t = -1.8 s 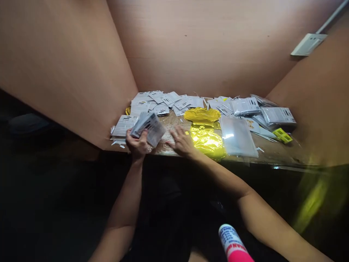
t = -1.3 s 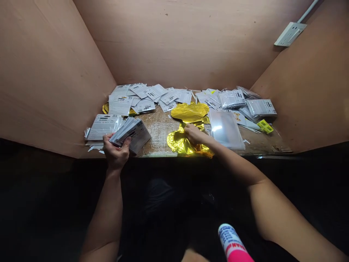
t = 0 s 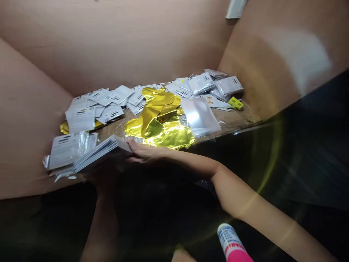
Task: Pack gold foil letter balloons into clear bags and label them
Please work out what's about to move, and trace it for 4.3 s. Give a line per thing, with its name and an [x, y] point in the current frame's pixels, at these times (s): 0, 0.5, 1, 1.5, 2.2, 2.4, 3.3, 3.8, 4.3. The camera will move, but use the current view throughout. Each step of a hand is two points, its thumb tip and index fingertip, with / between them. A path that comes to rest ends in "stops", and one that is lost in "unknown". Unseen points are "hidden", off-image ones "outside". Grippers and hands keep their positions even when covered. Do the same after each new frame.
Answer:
stack of white balloon packets: [104, 155] [179, 133] [207, 140] [232, 146] [176, 176] [171, 177] [168, 176] [144, 156] [120, 141]
clear plastic bag: [200, 116] [200, 116] [202, 116] [199, 117] [173, 143] [165, 151] [152, 162] [126, 129] [114, 117]
right hand: [129, 160]/[123, 146] [177, 142]/[180, 134] unknown

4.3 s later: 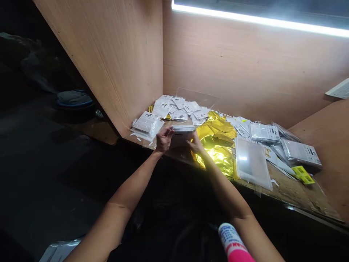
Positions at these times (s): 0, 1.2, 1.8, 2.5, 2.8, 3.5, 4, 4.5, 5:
clear plastic bag: [187, 119] [188, 122] [184, 131] [183, 130] [184, 131] [184, 130] [184, 130] [183, 134] [182, 140]
left hand: [175, 129]/[173, 127] [178, 135]/[175, 127] [173, 126]/[172, 125] [178, 131]/[174, 120] [179, 128]/[171, 125] [178, 128]/[172, 126] [175, 125]/[173, 128] [174, 135]/[170, 126] [176, 143]/[175, 132]

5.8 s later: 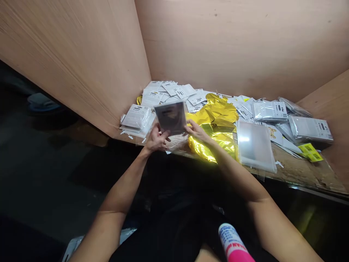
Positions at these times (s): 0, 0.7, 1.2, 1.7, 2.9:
stack of white balloon packets: [171, 119] [176, 121] [174, 120] [177, 136] [170, 132]
clear plastic bag: [171, 123] [175, 127] [173, 126] [177, 136] [170, 132]
left hand: [170, 131]/[167, 126] [179, 124]/[178, 114] [180, 126]/[179, 115] [171, 141]/[178, 134] [155, 129]/[154, 127]
right hand: [182, 129]/[182, 128] [190, 136]/[186, 134] [175, 147]/[175, 148] unknown

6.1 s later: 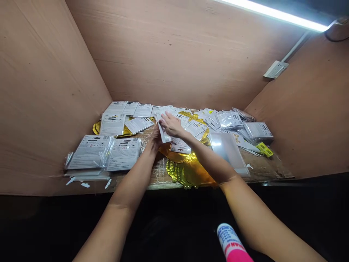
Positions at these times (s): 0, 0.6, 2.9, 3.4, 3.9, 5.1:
stack of white balloon packets: [165, 128] [172, 124] [159, 118] [168, 120] [158, 113] [150, 110]
left hand: [162, 117]/[164, 118] [167, 121]/[162, 120] [154, 119]/[159, 120] [161, 119]/[166, 119] [153, 117]/[157, 116] [146, 115]/[149, 111]
right hand: [161, 117]/[163, 113] [181, 113]/[184, 119] [186, 127]/[192, 123] [178, 108]/[178, 112] [185, 125]/[177, 124] [182, 145]/[172, 145]

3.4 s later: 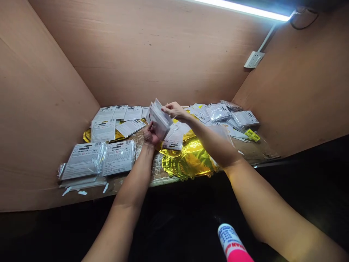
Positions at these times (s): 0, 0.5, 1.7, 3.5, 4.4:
stack of white balloon packets: [159, 119] [148, 114] [140, 112] [148, 116] [173, 130]
left hand: [152, 119]/[156, 119] [143, 119]/[147, 117] [136, 117]/[138, 113] [142, 121]/[145, 116] [165, 121]/[166, 119]
right hand: [167, 107]/[168, 110] [177, 122]/[169, 123] [176, 142]/[166, 143] [163, 116]/[162, 113] [173, 115]/[170, 114]

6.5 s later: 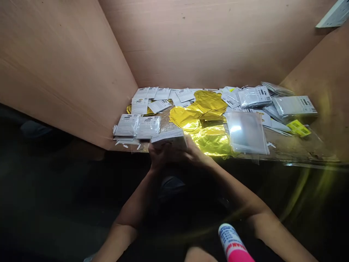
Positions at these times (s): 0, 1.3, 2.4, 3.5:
stack of white balloon packets: [168, 140] [277, 181] [237, 172] [205, 154]
clear plastic bag: [246, 132] [251, 131] [245, 136] [207, 131]
left hand: [174, 142]/[167, 139] [234, 123]/[229, 126] [233, 147]/[229, 150] [188, 138]/[190, 136]
right hand: [182, 153]/[182, 137] [283, 186]/[280, 181] [243, 169]/[238, 157] [210, 148]/[212, 142]

